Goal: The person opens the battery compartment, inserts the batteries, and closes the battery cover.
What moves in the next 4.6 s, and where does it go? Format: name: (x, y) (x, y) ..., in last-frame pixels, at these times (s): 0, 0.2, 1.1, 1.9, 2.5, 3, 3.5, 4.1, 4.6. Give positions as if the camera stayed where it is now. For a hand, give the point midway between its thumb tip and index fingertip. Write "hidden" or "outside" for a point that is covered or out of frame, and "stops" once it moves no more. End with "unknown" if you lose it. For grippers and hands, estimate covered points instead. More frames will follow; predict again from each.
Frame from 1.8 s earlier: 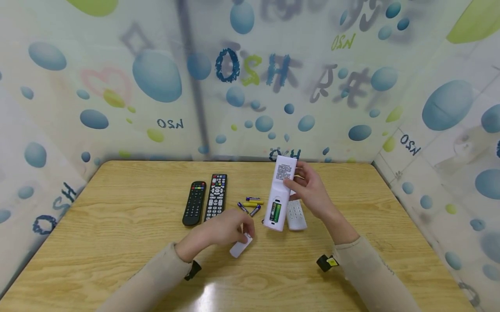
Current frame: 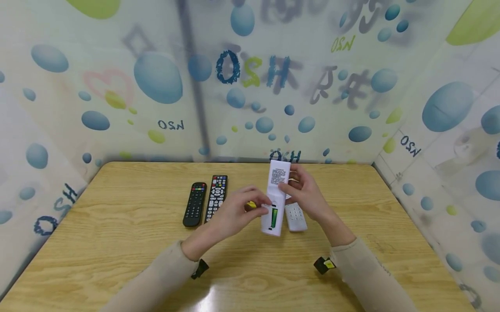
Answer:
white remote control: (276, 198) (276, 198) (275, 197) (274, 195) (274, 195) (273, 195) (272, 196) (274, 190) (273, 187)
white battery cover: (267, 218) (267, 218) (269, 217) (269, 215) (269, 214) (268, 214) (268, 214) (268, 206) (266, 205)
left hand: (265, 209) (267, 210) (268, 212) (263, 198) stops

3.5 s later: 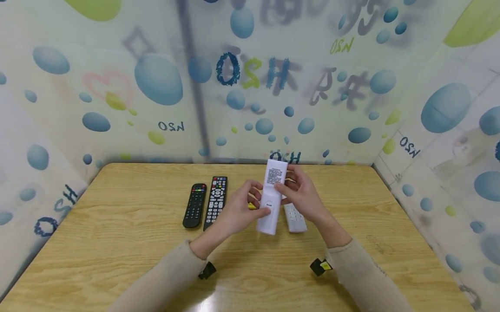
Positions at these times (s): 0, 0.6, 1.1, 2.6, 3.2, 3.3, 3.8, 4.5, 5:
white remote control: (272, 197) (274, 191) (273, 188) (274, 188) (289, 185) (292, 186) (307, 188) (316, 199) (318, 202)
left hand: (262, 199) (265, 201) (265, 200) (269, 199) (266, 209) (265, 211) (260, 219) (258, 221) (258, 223)
right hand: (273, 176) (276, 172) (274, 169) (272, 170) (285, 169) (288, 169) (299, 173) (305, 186) (307, 190)

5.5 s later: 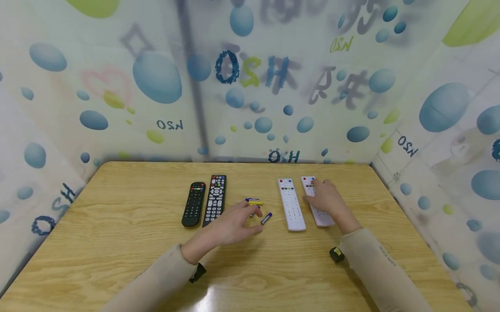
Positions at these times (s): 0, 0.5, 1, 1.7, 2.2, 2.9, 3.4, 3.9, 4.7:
white remote control: (291, 205) (291, 205) (291, 204) (288, 203) (278, 195) (270, 190) stops
left hand: (258, 223) (258, 224) (258, 226) (260, 226) (262, 216) (264, 205) (265, 205) (261, 207) (259, 207)
right hand: (305, 189) (287, 190) (279, 193) (278, 187) (270, 177) (265, 172) (266, 171) (268, 169) (273, 165)

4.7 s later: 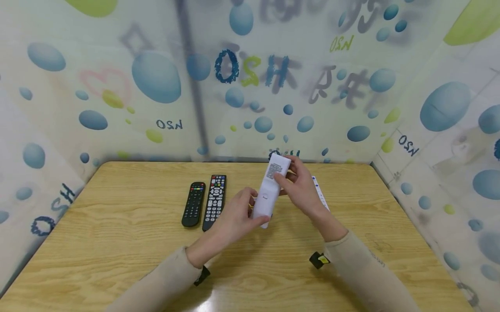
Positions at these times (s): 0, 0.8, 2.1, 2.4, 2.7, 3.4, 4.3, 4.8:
white remote control: (270, 190) (273, 195) (271, 197) (272, 198) (273, 197) (274, 198) (282, 197) (283, 196)
white battery cover: (263, 205) (269, 214) (266, 217) (265, 218) (263, 218) (264, 219) (247, 237) (243, 239)
left hand: (259, 207) (265, 209) (265, 214) (265, 212) (264, 211) (261, 209) (247, 229) (245, 231)
right hand: (273, 165) (275, 168) (271, 172) (272, 171) (272, 171) (274, 171) (282, 171) (282, 170)

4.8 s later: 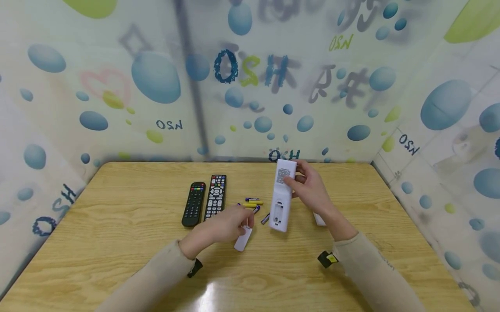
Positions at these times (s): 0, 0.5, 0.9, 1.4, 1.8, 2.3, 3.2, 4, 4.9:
blue battery: (266, 218) (266, 218) (266, 218) (266, 218) (269, 214) (269, 214) (262, 206) (264, 210) (270, 213)
left hand: (244, 230) (241, 236) (246, 233) (261, 220) (267, 215) (270, 216) (260, 208) (264, 207) (270, 208)

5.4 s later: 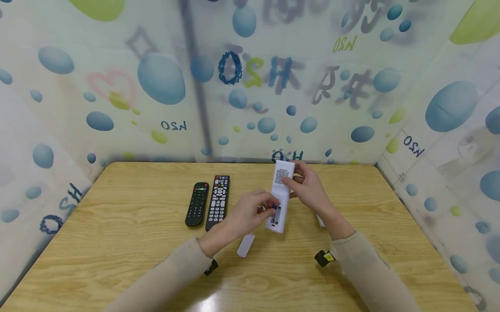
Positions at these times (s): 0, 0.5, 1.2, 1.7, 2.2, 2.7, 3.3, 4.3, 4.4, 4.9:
left hand: (273, 209) (272, 210) (267, 199) (267, 200) (267, 202) (268, 200) (257, 205) (257, 214) stops

